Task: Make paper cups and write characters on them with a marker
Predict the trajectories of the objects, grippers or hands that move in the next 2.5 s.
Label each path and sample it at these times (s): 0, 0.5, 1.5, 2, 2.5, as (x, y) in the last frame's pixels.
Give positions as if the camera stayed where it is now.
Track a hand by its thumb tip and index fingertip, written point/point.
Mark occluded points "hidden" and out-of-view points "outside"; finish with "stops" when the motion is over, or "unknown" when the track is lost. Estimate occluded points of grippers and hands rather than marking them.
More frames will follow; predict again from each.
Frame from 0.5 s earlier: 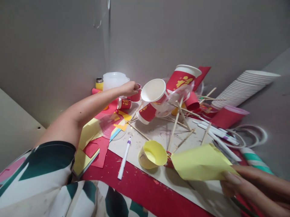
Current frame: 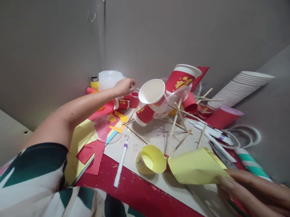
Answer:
yellow handmade paper cup: hidden (195, 165) (198, 159) (193, 150) (193, 150)
red paper cup with gold print: (121, 104) (121, 104) (132, 66) (156, 84) (227, 140)
left hand: (132, 90)/(134, 87) (120, 100)/(121, 93) (127, 63)/(128, 55) unknown

